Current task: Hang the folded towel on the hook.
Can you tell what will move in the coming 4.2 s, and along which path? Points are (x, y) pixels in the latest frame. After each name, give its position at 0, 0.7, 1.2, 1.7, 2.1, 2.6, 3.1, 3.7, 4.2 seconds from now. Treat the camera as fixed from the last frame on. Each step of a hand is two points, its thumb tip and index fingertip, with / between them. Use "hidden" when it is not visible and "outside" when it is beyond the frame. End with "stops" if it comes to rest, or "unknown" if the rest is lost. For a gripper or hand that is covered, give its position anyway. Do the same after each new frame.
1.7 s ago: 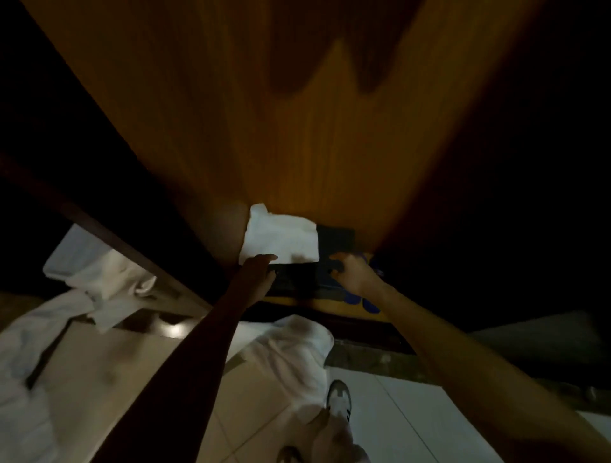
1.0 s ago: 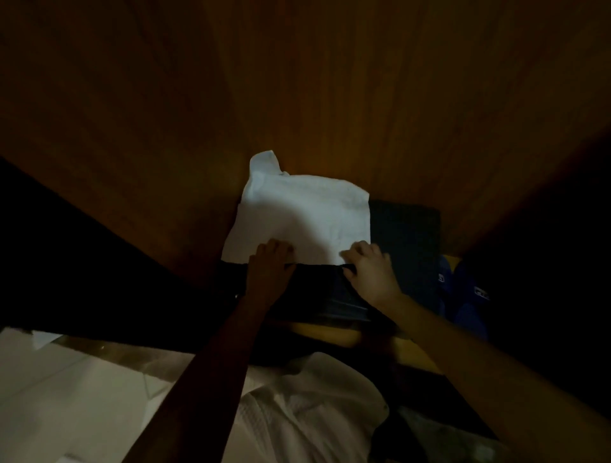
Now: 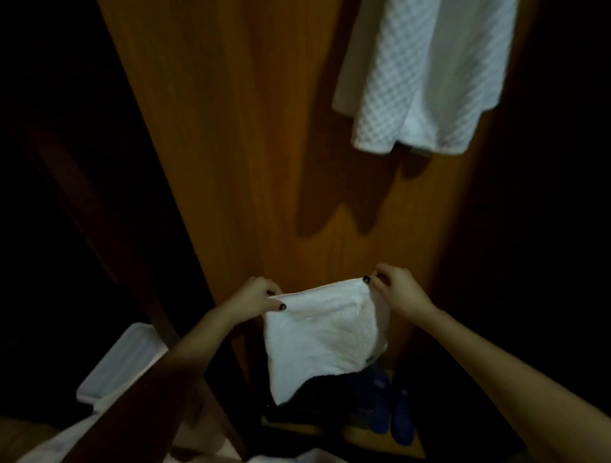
small white towel with blue flower: (325, 332) (349, 285) (376, 331) (387, 316) (349, 265) (391, 244) (349, 265) (403, 307) (379, 301)
left hand: (284, 306)/(283, 301) (324, 165)/(329, 142) (370, 135)/(378, 121) (375, 101)/(406, 83) (349, 63)/(355, 27) (304, 81)/(311, 43) (270, 54)/(283, 39) (301, 83)/(322, 61) (356, 55)/(369, 44)
right hand: (369, 277)/(375, 287) (442, 204)/(423, 184) (395, 146)/(399, 162) (397, 105)/(427, 136) (414, 73)/(454, 97) (487, 70)/outside (478, 143)/(439, 102) (443, 102)/(433, 100) (402, 98)/(398, 90)

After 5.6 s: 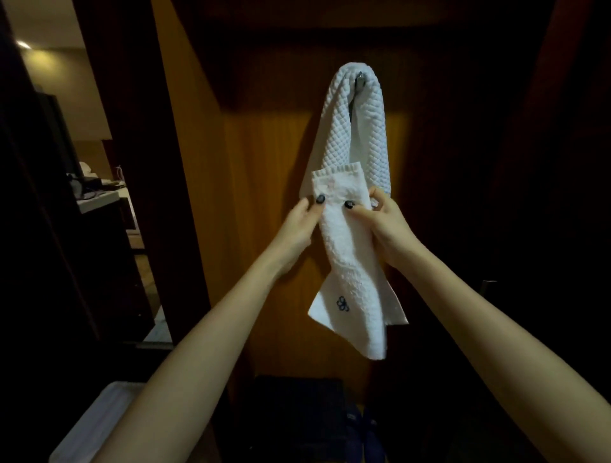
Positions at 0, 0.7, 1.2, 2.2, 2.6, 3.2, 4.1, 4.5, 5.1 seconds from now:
small white towel with blue flower: (353, 263) (362, 201) (365, 190) (339, 237) (326, 227) (347, 239) (344, 225) (356, 229) (385, 292)
left hand: (331, 199)/(336, 199) (349, 288)/(322, 251) (334, 255)/(333, 249) (342, 220)/(342, 216) (323, 203)/(319, 195) (326, 191)/(339, 193) (314, 193)/(311, 193) (309, 201)/(318, 194) (357, 239)/(358, 225)
right hand: (344, 204)/(351, 200) (378, 159)/(384, 158) (377, 165)/(379, 161) (337, 177)/(336, 172) (345, 196)/(347, 196) (368, 242)/(372, 251) (392, 248)/(401, 253) (409, 228)/(415, 227) (367, 238)/(376, 241)

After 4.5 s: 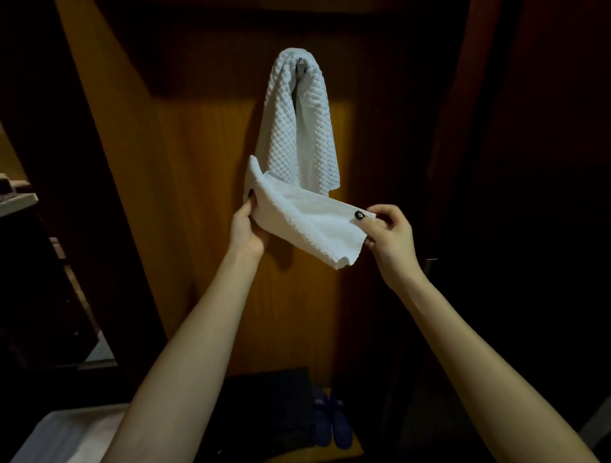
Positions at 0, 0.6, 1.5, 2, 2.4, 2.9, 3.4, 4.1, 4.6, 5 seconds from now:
small white towel with blue flower: (305, 220) (337, 280) (320, 283) (305, 305) (331, 294) (311, 285) (314, 289) (312, 271) (318, 252) (306, 235)
left hand: (256, 194)/(265, 186) (308, 230)/(308, 215) (295, 227)/(289, 229) (292, 227)/(282, 227) (285, 242)/(311, 238) (299, 242)/(311, 225) (288, 234)/(306, 222) (321, 214)/(315, 211) (282, 176)/(271, 178) (242, 177)/(230, 183)
right hand: (356, 216)/(362, 214) (317, 228)/(326, 231) (323, 231)/(335, 231) (336, 249)/(337, 247) (345, 224)/(355, 219) (334, 247)/(321, 241) (321, 233)/(325, 234) (323, 205)/(331, 210) (329, 263)/(333, 273) (362, 257)/(362, 270)

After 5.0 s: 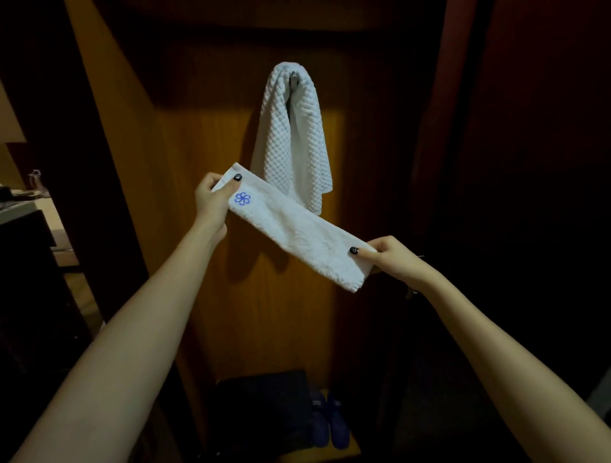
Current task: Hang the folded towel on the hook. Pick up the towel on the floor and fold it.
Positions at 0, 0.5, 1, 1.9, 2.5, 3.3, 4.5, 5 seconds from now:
small white towel with blue flower: (298, 229) (300, 186) (288, 113) (295, 59) stops
left hand: (239, 179)/(229, 184) (223, 168)/(217, 169) (213, 110)/(208, 111) (238, 63)/(230, 55) (250, 90)/(252, 77) (275, 151)/(263, 124) outside outside
right hand: (349, 250)/(350, 262) (371, 180)/(371, 185) (359, 121)/(349, 112) (341, 67)/(337, 61) (327, 98)/(321, 106) (309, 142)/(317, 124) outside outside

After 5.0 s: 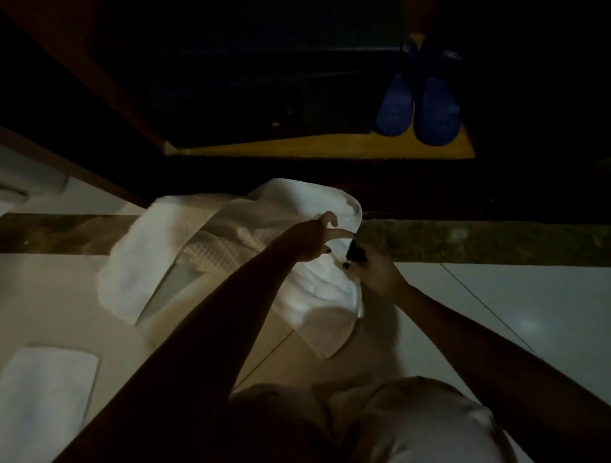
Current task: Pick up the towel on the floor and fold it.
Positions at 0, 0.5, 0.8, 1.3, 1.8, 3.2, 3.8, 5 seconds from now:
large white waffle towel with embossed flower: (253, 243) (278, 257) (284, 223) hidden hidden hidden hidden hidden
left hand: (325, 253)/(344, 232) (348, 238)/(343, 235) (338, 142)/(316, 128) unknown
right hand: (344, 266)/(350, 252) (361, 265)/(361, 277) (377, 228)/(381, 235) unknown

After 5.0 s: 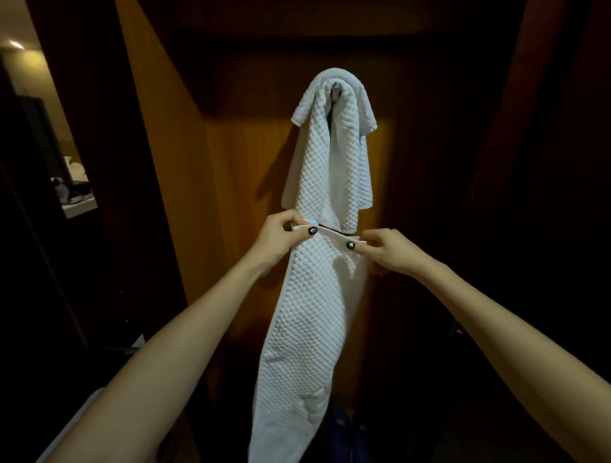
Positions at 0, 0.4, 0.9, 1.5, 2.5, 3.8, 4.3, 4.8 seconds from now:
large white waffle towel with embossed flower: (301, 348) (281, 339) (313, 331) (308, 344) (318, 348) (320, 294) (313, 302) (328, 333)
left hand: (314, 230)/(306, 234) (270, 214)/(263, 218) (244, 223)/(237, 225) (302, 221)/(297, 221) (300, 226)/(302, 209) (311, 179)/(312, 170) (283, 201)/(296, 205) (300, 304)/(304, 293)
right hand: (349, 245)/(367, 256) (352, 266)/(359, 272) (341, 210)/(365, 217) (338, 263)/(335, 254) (339, 243)/(341, 237) (354, 169)/(347, 173) (324, 230)/(331, 201) (350, 241)/(348, 225)

